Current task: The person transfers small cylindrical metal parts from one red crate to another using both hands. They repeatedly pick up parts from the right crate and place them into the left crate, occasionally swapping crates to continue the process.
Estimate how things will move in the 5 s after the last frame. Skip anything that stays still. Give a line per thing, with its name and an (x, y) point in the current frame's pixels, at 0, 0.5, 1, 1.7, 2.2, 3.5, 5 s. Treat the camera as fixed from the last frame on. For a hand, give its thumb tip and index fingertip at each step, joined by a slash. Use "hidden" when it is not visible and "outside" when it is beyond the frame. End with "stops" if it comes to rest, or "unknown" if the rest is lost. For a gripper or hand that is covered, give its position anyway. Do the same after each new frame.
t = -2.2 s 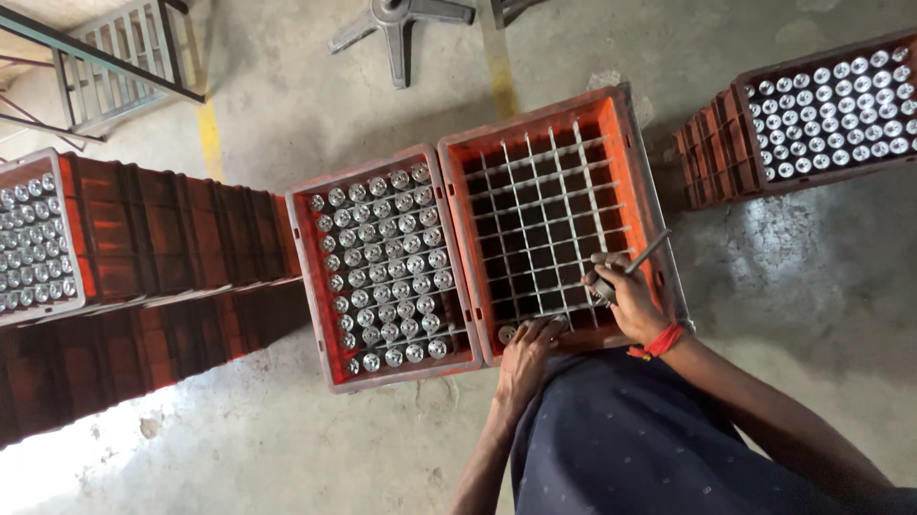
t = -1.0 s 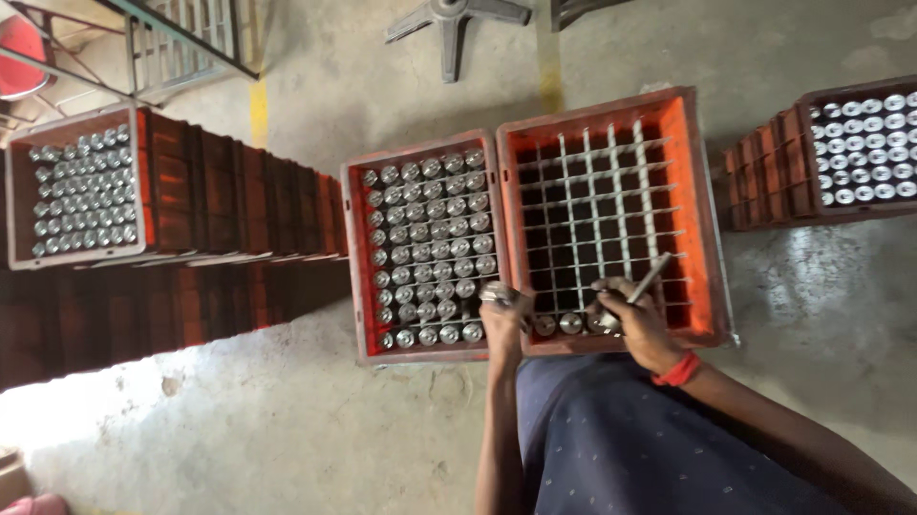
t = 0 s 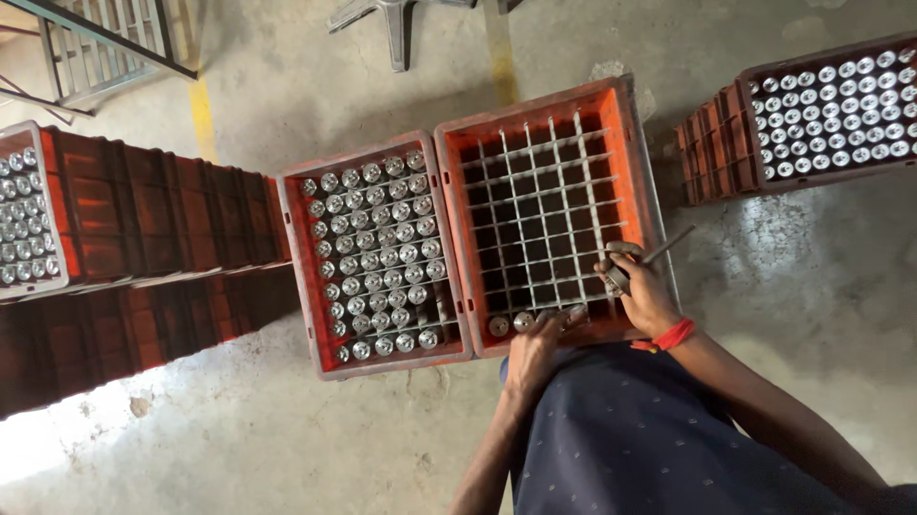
metal hand tool with rod handle: (635, 266) (620, 290) (585, 290) (628, 275) (655, 290) (584, 293) (620, 287)
shiny metal cylinder: (427, 339) (432, 335) (455, 288) (592, 314) (605, 308) stops
shiny metal cylinder: (417, 295) (417, 295) (417, 295) (417, 295) (417, 295) (559, 316) hidden
left hand: (556, 336)/(565, 313) (447, 332)/(421, 331) (488, 280)/(478, 294) (606, 333)/(583, 307) (506, 314)/(505, 305) (570, 321)/(559, 303) (443, 284)/(421, 266)
right hand: (616, 255)/(611, 248) (599, 282)/(594, 274) (564, 284)/(557, 277) (606, 267)/(599, 260) (635, 275)/(628, 268) (557, 279)/(552, 275) (595, 279)/(588, 271)

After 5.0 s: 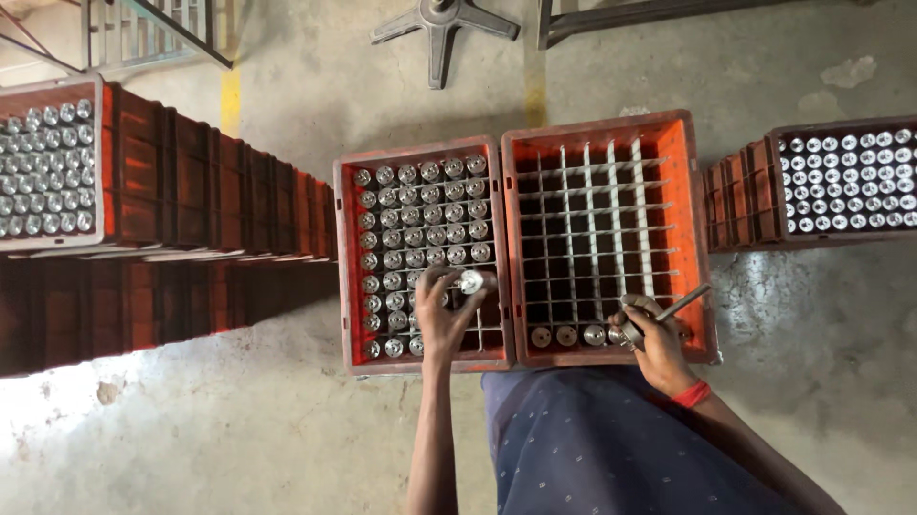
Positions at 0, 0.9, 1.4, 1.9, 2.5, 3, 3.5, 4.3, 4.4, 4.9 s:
metal hand tool with rod handle: (655, 318) (619, 303) (651, 312) (638, 324) (608, 312) (663, 290) (655, 317) (614, 300) (615, 311) (669, 297)
shiny metal cylinder: (471, 282) (587, 348) (542, 316) stops
shiny metal cylinder: (457, 277) (457, 277) (457, 277) (456, 287) (580, 348) (566, 316) stops
shiny metal cylinder: (480, 252) (480, 252) (480, 252) (480, 252) (480, 252) (480, 252) (478, 253) (580, 336) (588, 341) (595, 315)
left hand: (481, 293)/(461, 273) (603, 358)/(584, 335) (510, 323)/(511, 315) (466, 295)/(447, 282) (592, 360)/(580, 341) (559, 347)/(559, 313) (475, 263)/(465, 241) (586, 344)/(577, 331) (599, 350)/(588, 333) (584, 345)/(587, 310)
right hand: (630, 307)/(623, 299) (595, 298)/(587, 290) (630, 300)/(625, 293) (615, 310)/(610, 304) (582, 305)/(575, 302) (644, 276)/(639, 271) (632, 303)/(626, 296) (589, 290)/(582, 280) (590, 300)/(582, 293) (649, 287)/(644, 280)

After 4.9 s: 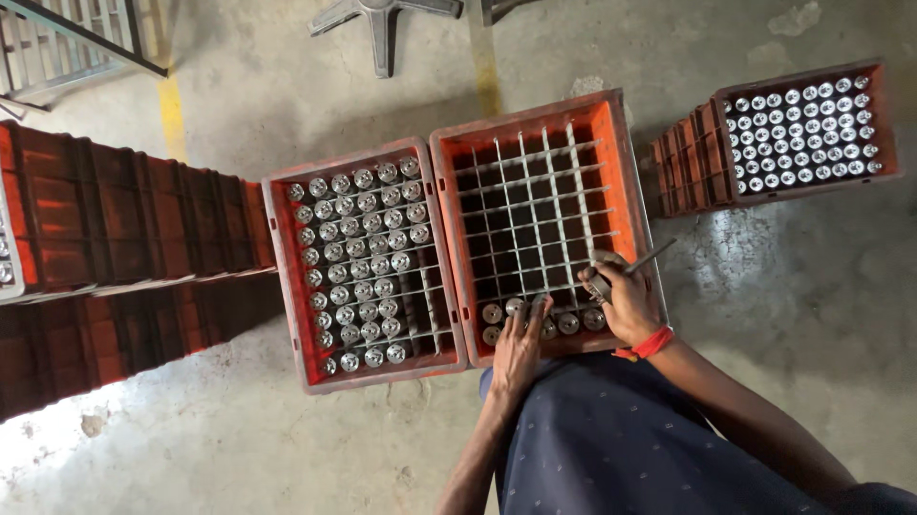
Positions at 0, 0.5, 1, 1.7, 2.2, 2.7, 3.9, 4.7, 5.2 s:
metal hand tool with rod handle: (620, 273) (617, 299) (592, 303) (583, 294) (626, 287) (601, 299) (640, 270) (632, 299) (584, 297)
shiny metal cylinder: (400, 262) (402, 260) (405, 298) (561, 334) (563, 298) stops
shiny metal cylinder: (420, 233) (420, 233) (420, 233) (420, 233) (420, 233) (420, 233) (583, 308) hidden hidden
shiny metal cylinder: (397, 240) (397, 240) (397, 240) (397, 240) (397, 240) (397, 240) (397, 240) (404, 236) (479, 310)
left hand: (541, 332)/(539, 297) (419, 271)/(394, 257) (416, 298)/(410, 277) (584, 342)/(564, 322) (521, 320)/(524, 314) (426, 240)/(412, 218) (583, 325)/(568, 287) (419, 234)/(399, 220) (503, 307)/(499, 303)
right hand: (600, 266)/(595, 259) (594, 287)/(589, 280) (569, 296)/(564, 288) (559, 288)/(552, 284) (607, 276)/(603, 269) (581, 291)/(576, 284) (615, 259)/(611, 250) (610, 288)/(605, 281) (558, 292)/(552, 285)

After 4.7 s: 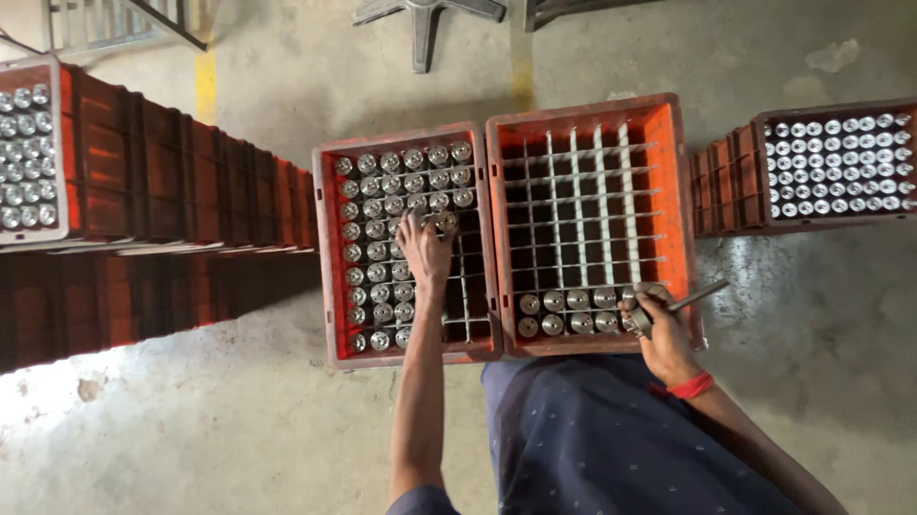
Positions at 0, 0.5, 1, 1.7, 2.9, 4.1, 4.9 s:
metal hand tool with rod handle: (666, 309) (622, 301) (626, 302) (715, 304) (603, 295) (656, 314) (664, 322)
shiny metal cylinder: (446, 223) (518, 302) (608, 333) (657, 294) stops
shiny metal cylinder: (463, 197) (463, 197) (463, 197) (463, 197) (571, 331) (536, 283) (527, 281)
left hand: (457, 224)/(439, 209) (538, 304)/(533, 300) (621, 354)/(611, 336) (518, 269)/(514, 267) (582, 340)/(573, 326) (531, 291)/(545, 278) (453, 209)/(434, 194)
right hand: (644, 296)/(639, 289) (596, 293)/(589, 287) (601, 298)/(590, 293) (688, 285)/(684, 276) (573, 287)/(568, 282) (635, 298)/(632, 292) (641, 310)/(636, 305)

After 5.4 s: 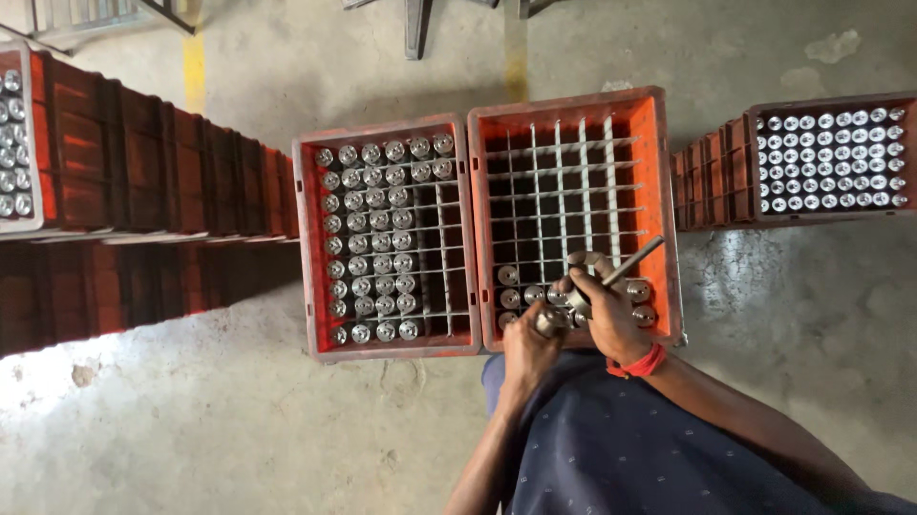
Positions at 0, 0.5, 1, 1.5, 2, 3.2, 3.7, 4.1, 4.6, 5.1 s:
metal hand tool with rod handle: (603, 283) (599, 283) (653, 288) (656, 325) (626, 306) (664, 292) (640, 305) (615, 299) (590, 306) (658, 287)
shiny metal cylinder: (552, 320) (575, 327) (533, 271) stops
shiny metal cylinder: (443, 169) (443, 169) (443, 169) (448, 169) (514, 304) (556, 270) stops
shiny metal cylinder: (421, 170) (421, 170) (421, 170) (421, 170) (421, 170) (421, 170) (420, 168) (459, 266) (570, 332) (579, 270)
left hand: (566, 325)/(552, 309) (595, 345)/(578, 324) (507, 282)/(515, 264) (456, 174)/(449, 152) (546, 312)/(537, 317) (517, 263)/(520, 253) (442, 177)/(421, 163) (477, 256)/(478, 248) (578, 340)/(563, 319) (569, 307)/(580, 268)
right hand: (576, 275)/(569, 268) (575, 281)/(568, 276) (632, 273)/(628, 269) (635, 309)/(632, 302) (602, 298)/(596, 291) (642, 276)/(640, 265) (617, 295)/(616, 281) (590, 310)/(588, 285) (561, 298)/(554, 296) (637, 274)/(634, 264)

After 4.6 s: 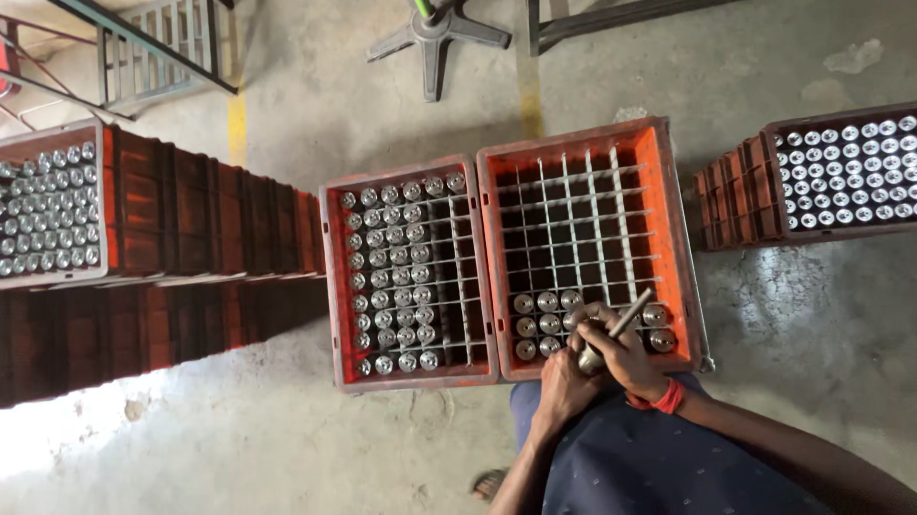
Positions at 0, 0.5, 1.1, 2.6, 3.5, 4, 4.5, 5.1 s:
metal hand tool with rod handle: (610, 333) (684, 312) (677, 340) (692, 293) (695, 370) (624, 320) (678, 302) (721, 343)
shiny metal cylinder: (590, 360) (596, 298) stops
shiny metal cylinder: (456, 183) (456, 183) (460, 183) (620, 299) stops
shiny metal cylinder: (434, 186) (434, 186) (434, 186) (434, 186) (431, 201) (569, 353) (605, 334) (654, 294)
left hand: (602, 369)/(586, 347) (591, 334)/(600, 296) (462, 197)/(448, 175) (613, 320)/(618, 291) (451, 202)/(430, 192) (583, 358)/(576, 345) (623, 349)/(605, 320) (483, 362)/(470, 338)
right hand: (580, 326)/(574, 325) (661, 298)/(657, 289) (652, 324)/(650, 318) (672, 274)/(667, 266) (676, 351)/(674, 340) (595, 311)/(590, 305) (656, 286)/(651, 279) (697, 327)/(691, 322)

